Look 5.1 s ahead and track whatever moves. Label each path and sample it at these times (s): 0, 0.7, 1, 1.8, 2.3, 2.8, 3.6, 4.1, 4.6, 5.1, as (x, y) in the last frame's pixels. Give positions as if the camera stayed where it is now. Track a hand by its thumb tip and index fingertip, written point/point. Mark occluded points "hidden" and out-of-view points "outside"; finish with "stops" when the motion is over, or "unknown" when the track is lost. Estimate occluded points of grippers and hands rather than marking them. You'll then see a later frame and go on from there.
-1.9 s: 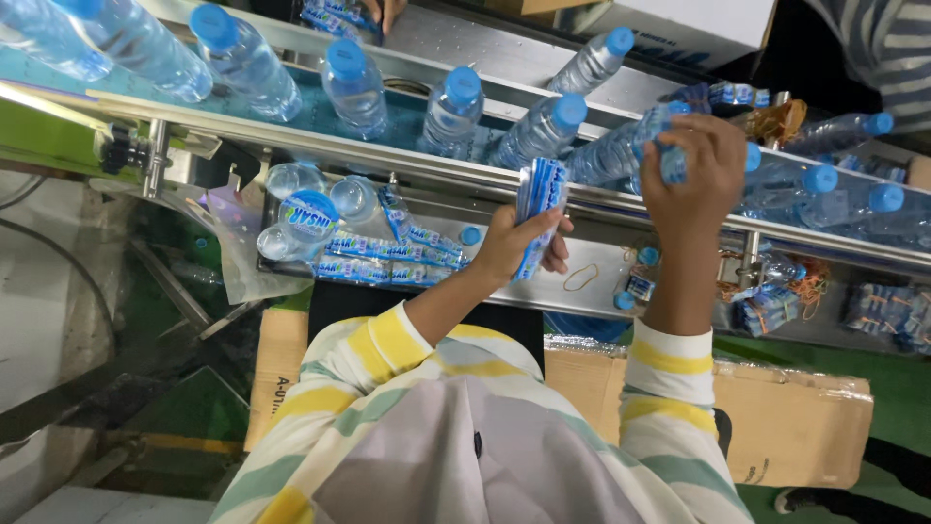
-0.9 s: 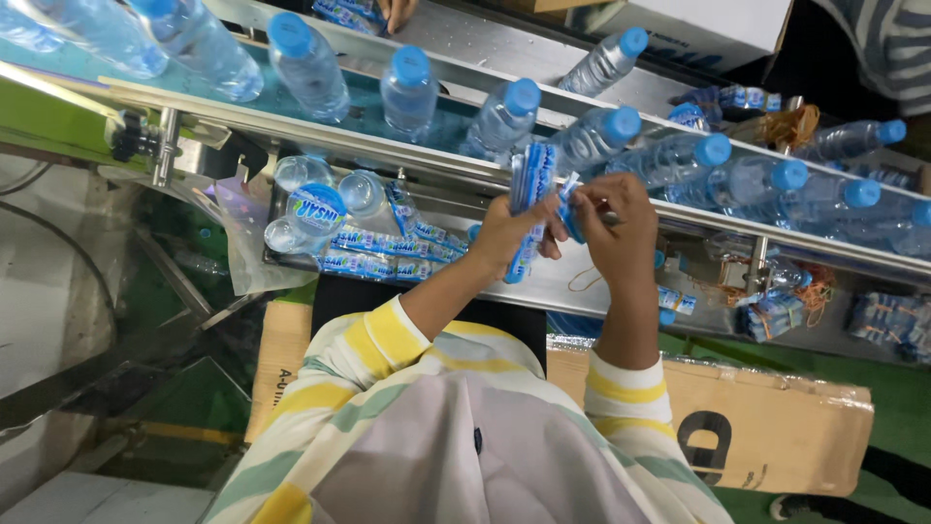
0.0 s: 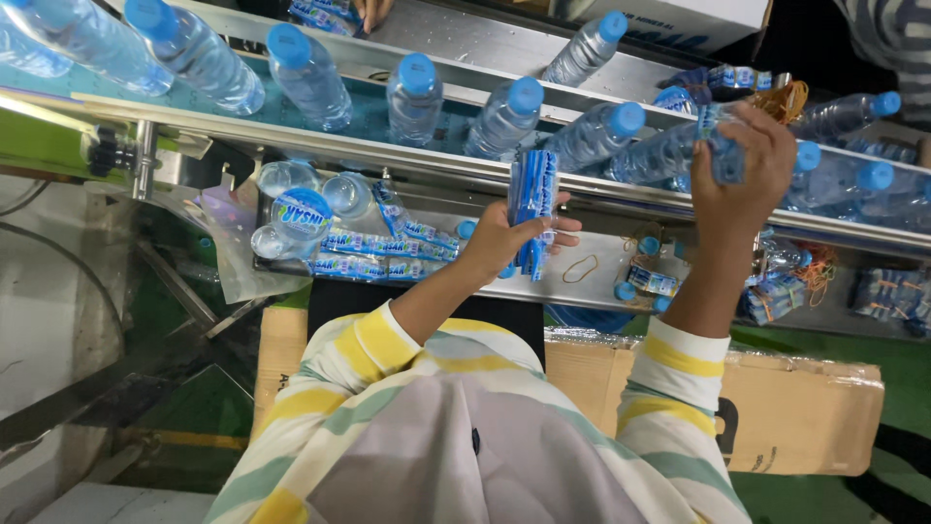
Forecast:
bundle of blue sleeve labels: (534, 208) (552, 213) (576, 205) (583, 210) (576, 208) (572, 213) (584, 224) (604, 215) (596, 208) (599, 226)
blue sleeve label: (716, 128) (775, 150) hidden hidden hidden hidden hidden hidden hidden hidden
blue sleeve label: hidden hidden hidden hidden (632, 215) (717, 135) hidden hidden hidden hidden
blue sleeve label: hidden hidden hidden hidden hidden hidden hidden hidden (617, 235) (740, 142)
left hand: (553, 218)/(565, 196) (572, 226)/(579, 210) (605, 225)/(594, 217) (606, 230)/(612, 211) (612, 225)/(596, 240) (592, 214)/(592, 246) (603, 231)/(599, 257) (626, 228)/(628, 220) (625, 231)/(612, 223) (614, 241)/(630, 233)
right hand: (713, 135)/(722, 134) (758, 162)/(840, 141) (752, 169)/(878, 180) (686, 160)/(787, 130) (676, 202)/(665, 212) (730, 142)/(729, 170) (743, 167)/(851, 125) (779, 181)/(922, 175) (623, 237)/(636, 230) (733, 148)/(746, 156)

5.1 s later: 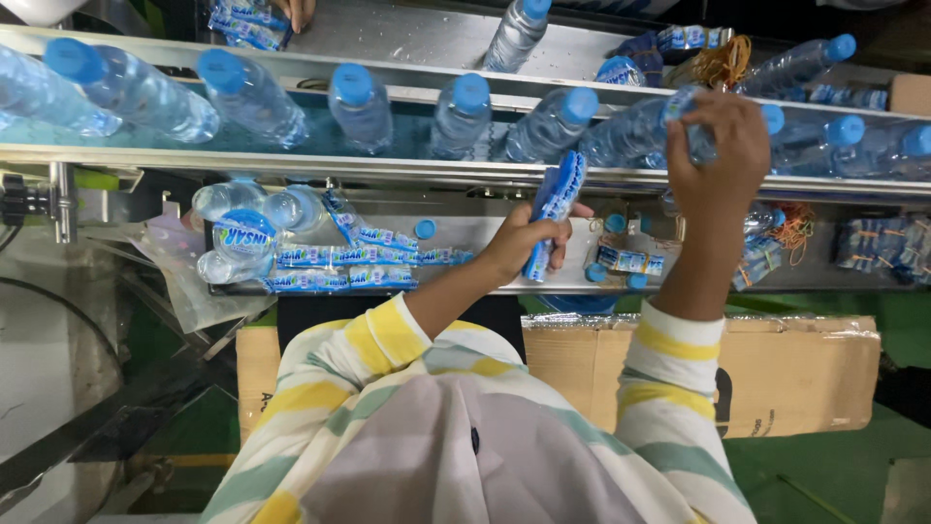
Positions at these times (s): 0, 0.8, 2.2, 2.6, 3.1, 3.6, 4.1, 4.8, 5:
bundle of blue sleeve labels: (553, 211) (527, 195) (507, 184) (498, 187) (511, 183) (489, 183) (510, 201) (492, 194) (481, 189)
blue sleeve label: hidden hidden (557, 201) (637, 98) hidden hidden hidden hidden hidden
blue sleeve label: hidden hidden hidden hidden (550, 191) (543, 208) (658, 99) hidden hidden
blue sleeve label: hidden hidden hidden hidden hidden hidden hidden (566, 189) (534, 197)
left hand: (568, 225)/(585, 215) (554, 203)/(555, 214) (541, 209)/(523, 205) (549, 201)/(532, 197) (558, 202)/(543, 197) (541, 201)/(529, 200) (525, 214)/(545, 197) (541, 200)/(531, 195) (520, 198)/(508, 194)
right hand: (676, 116)/(688, 124) (642, 174)/(652, 178) (564, 215)/(579, 208) (626, 108)/(655, 84) (545, 217)/(569, 190) (556, 213)/(566, 209) (643, 110)/(667, 104) (563, 197)/(571, 205) (532, 213)/(546, 207)

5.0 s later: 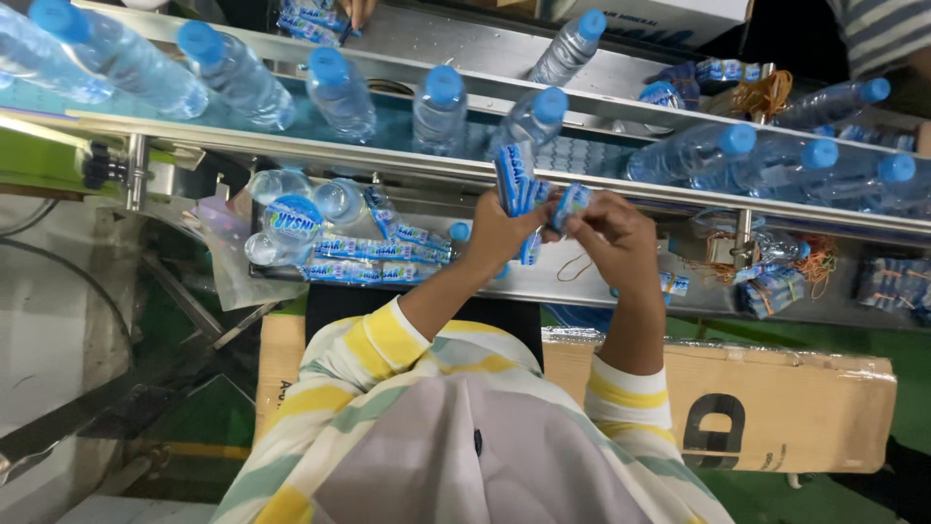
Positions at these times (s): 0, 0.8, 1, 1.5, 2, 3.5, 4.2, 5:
blue sleeve label: (570, 207) (659, 103) hidden hidden hidden hidden hidden hidden
left hand: (556, 207)/(544, 203) (535, 221)/(553, 213) (555, 206)/(562, 182) (582, 210)/(553, 223) (571, 208)/(560, 203) (546, 213)/(558, 206) (550, 204)/(544, 218) (548, 212)/(535, 207)
right hand: (567, 222)/(582, 217) (644, 119)/(663, 112) (622, 151)/(727, 98) (617, 209)/(617, 201) (664, 180)/(666, 178) (624, 121)/(651, 118) (588, 201)/(596, 206) (548, 215)/(578, 192)

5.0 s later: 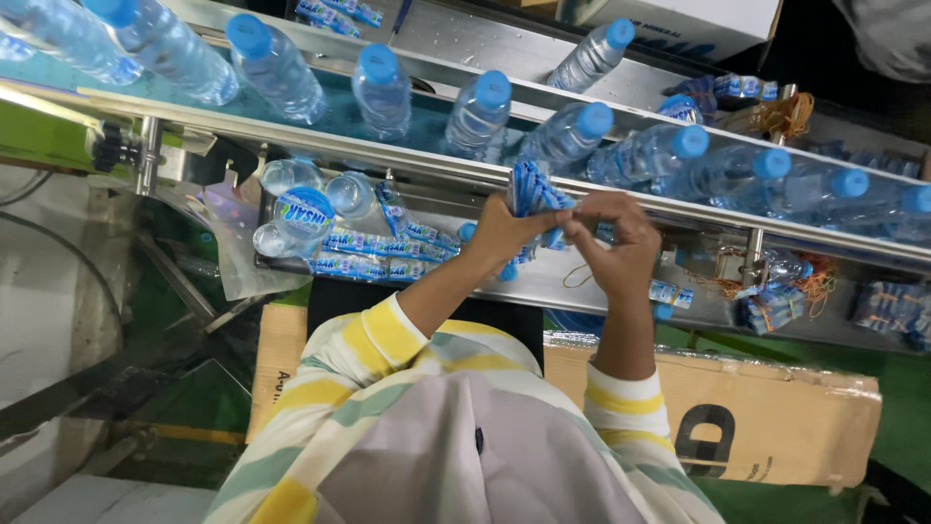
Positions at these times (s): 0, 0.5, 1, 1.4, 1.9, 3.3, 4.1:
bundle of blue sleeve labels: (534, 198) (536, 224) (541, 220) (551, 225) (581, 225) (574, 216) (564, 213)
blue sleeve label: (560, 208) (678, 118) (754, 150) (793, 161) hidden hidden hidden
left hand: (565, 217)/(552, 211) (561, 221)/(562, 234) (558, 226)/(579, 215) (566, 233)/(586, 224) (604, 233)/(605, 233) (613, 219)/(604, 225) (595, 212)/(595, 208)
right hand: (566, 222)/(598, 200) (673, 139)/(679, 144) (723, 159)/(745, 154) (778, 181)/(788, 174) (748, 173)/(868, 174) (674, 208)/(681, 219) (675, 177)/(774, 177)

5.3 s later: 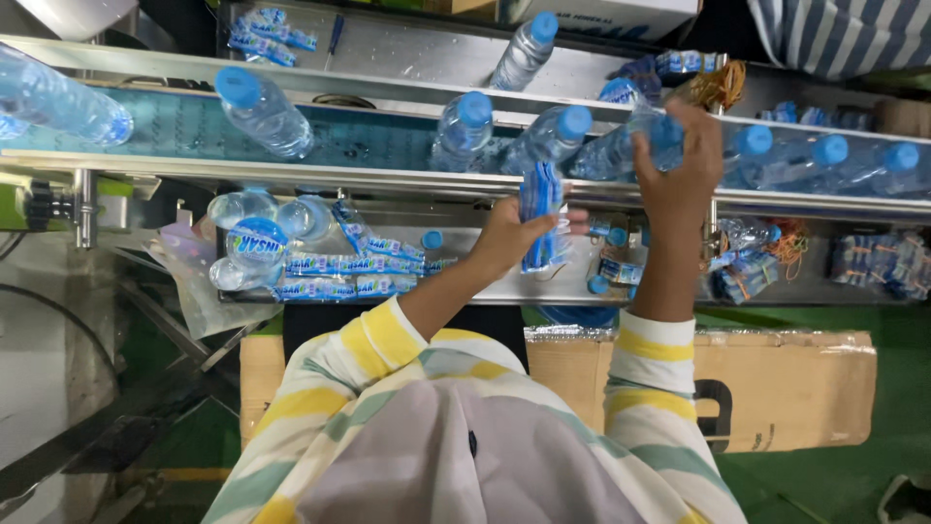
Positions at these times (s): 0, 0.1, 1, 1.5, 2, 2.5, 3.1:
bundle of blue sleeve labels: (541, 213) (543, 212) (559, 210) (570, 223) (560, 218) (557, 223) (544, 209)
left hand: (556, 220)/(573, 196) (567, 209)/(574, 197) (588, 214)/(590, 196) (608, 215)/(596, 232) (596, 220)/(593, 207) (589, 211)/(585, 227) (572, 219)/(559, 215)
right hand: (635, 130)/(673, 105) (623, 149)/(706, 99) (635, 157)/(741, 109) (706, 177)/(715, 186) (663, 152)/(779, 125) (657, 155)/(668, 168) (589, 222)/(627, 196)

